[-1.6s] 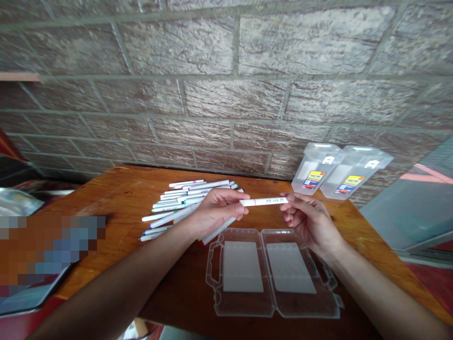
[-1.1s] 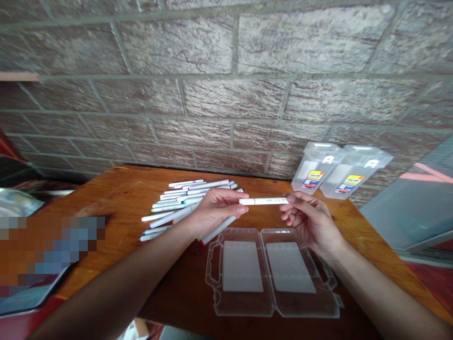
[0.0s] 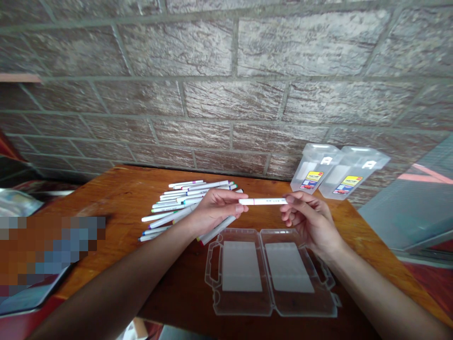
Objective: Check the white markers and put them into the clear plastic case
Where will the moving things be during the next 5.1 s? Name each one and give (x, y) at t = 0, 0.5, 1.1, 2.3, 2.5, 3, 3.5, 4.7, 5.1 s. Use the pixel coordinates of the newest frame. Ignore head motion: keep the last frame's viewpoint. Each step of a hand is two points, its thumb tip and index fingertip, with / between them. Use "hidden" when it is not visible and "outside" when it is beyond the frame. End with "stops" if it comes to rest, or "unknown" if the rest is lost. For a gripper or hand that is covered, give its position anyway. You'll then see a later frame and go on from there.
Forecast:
left hand: (245, 209)/(247, 197) (245, 212)/(247, 199) (242, 204)/(246, 199) (245, 213)/(246, 199) (245, 213)/(246, 200) (244, 210)/(244, 200) (241, 200)/(242, 199) (244, 199)/(244, 198) (245, 204)/(245, 199)

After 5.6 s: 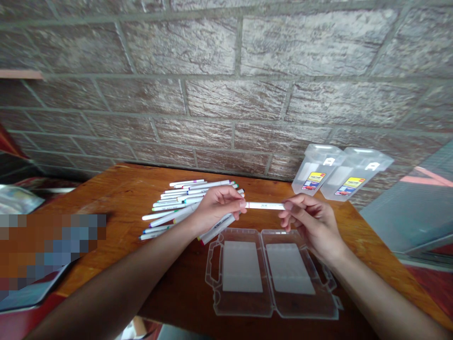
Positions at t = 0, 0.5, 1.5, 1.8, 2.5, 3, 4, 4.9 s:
right hand: (285, 204)/(285, 208) (285, 206)/(284, 208) (282, 207)/(281, 210) (282, 207)/(282, 210) (281, 207)/(281, 209) (281, 207)/(281, 210) (280, 208)/(280, 211) (275, 212)/(275, 212)

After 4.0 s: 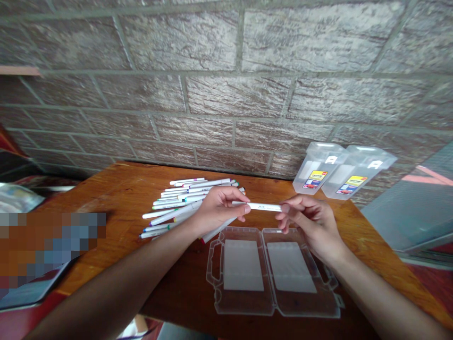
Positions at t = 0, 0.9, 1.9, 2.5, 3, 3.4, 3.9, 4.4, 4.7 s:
white marker with magenta trim: (261, 207) (261, 208) (267, 220) (266, 218) (265, 219) (263, 214) (260, 209) stops
left hand: (255, 209)/(248, 205) (254, 208)/(248, 206) (265, 227)/(260, 223) (262, 219)/(257, 216) (261, 219)/(257, 218) (257, 210)/(254, 209) (250, 200)/(248, 200) (247, 196)/(246, 196) (246, 196)/(245, 196)
right hand: (282, 206)/(282, 210) (277, 211)/(277, 211) (263, 226)/(266, 226) (267, 220)/(264, 219) (266, 220)/(268, 223) (269, 219)/(265, 216) (273, 219)/(266, 210) (279, 219)/(268, 208) (287, 222)/(270, 207)

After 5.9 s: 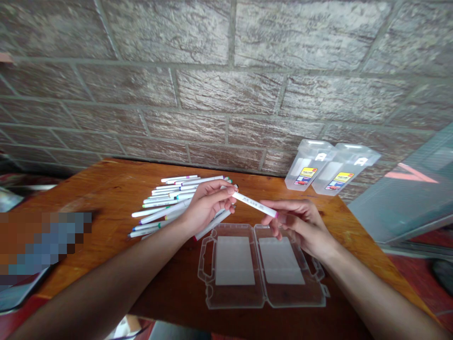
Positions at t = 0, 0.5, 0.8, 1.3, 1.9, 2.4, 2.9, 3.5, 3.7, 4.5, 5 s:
right hand: (280, 216)/(265, 202) (276, 217)/(264, 202) (276, 211)/(265, 201) (277, 215)/(264, 202) (270, 209)/(263, 202) (267, 211)/(261, 204) (272, 213)/(262, 202) stops

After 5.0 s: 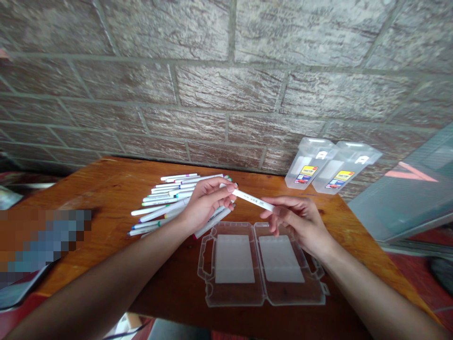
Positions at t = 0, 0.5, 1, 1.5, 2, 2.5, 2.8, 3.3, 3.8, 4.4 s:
left hand: (237, 189)/(236, 189) (236, 189)/(236, 189) (235, 186)/(235, 187) (235, 186)/(235, 187) (238, 190)/(242, 187) (236, 195)/(246, 187) (239, 197)/(249, 188) (240, 198)/(249, 191) stops
right hand: (274, 210)/(265, 199) (274, 209)/(264, 200) (274, 212)/(261, 199) (273, 212)/(263, 197) (276, 194)/(270, 192) (282, 190)/(275, 190) stops

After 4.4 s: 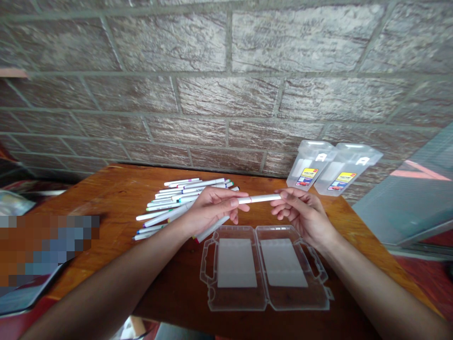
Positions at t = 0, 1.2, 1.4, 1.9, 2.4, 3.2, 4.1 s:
white marker with magenta trim: (258, 198) (255, 198) (254, 199) (252, 201) (252, 202) (258, 205) (262, 216)
left hand: (240, 203)/(248, 196) (240, 199)/(242, 195) (242, 200)/(242, 196) (247, 203)/(240, 201) (245, 202)/(241, 200) (248, 206)/(243, 204) (249, 221)/(255, 218)
right hand: (281, 194)/(276, 193) (279, 199)/(276, 199) (276, 200)/(275, 201) (272, 205)/(273, 204) (272, 204)/(272, 204) (268, 208)/(268, 206) (258, 220)/(265, 217)

